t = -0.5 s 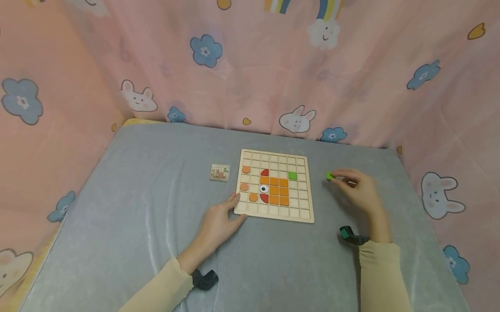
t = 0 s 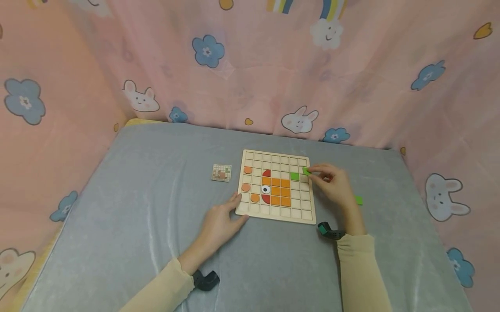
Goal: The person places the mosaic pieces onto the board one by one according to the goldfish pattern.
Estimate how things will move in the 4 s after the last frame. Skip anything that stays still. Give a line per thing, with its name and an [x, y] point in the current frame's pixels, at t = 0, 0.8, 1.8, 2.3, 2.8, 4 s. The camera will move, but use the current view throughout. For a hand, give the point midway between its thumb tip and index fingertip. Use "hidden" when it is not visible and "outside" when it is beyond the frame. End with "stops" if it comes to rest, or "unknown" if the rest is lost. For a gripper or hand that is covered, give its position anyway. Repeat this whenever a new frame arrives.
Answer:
right hand: [315, 173] [312, 179] [325, 171] [359, 189] [362, 197] [366, 198]

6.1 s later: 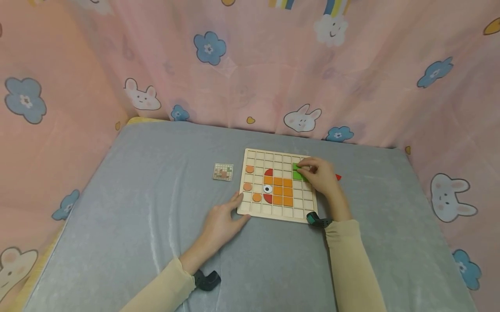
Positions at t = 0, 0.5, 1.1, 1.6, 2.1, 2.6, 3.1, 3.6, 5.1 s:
red quarter-circle mosaic tile: [337, 177] [337, 177] [337, 177] [337, 177] [337, 177] [337, 177] [335, 178] [332, 177] [300, 203]
right hand: [304, 168] [305, 169] [305, 168] [306, 168] [315, 162] [343, 172] [342, 178] [340, 177] [305, 202]

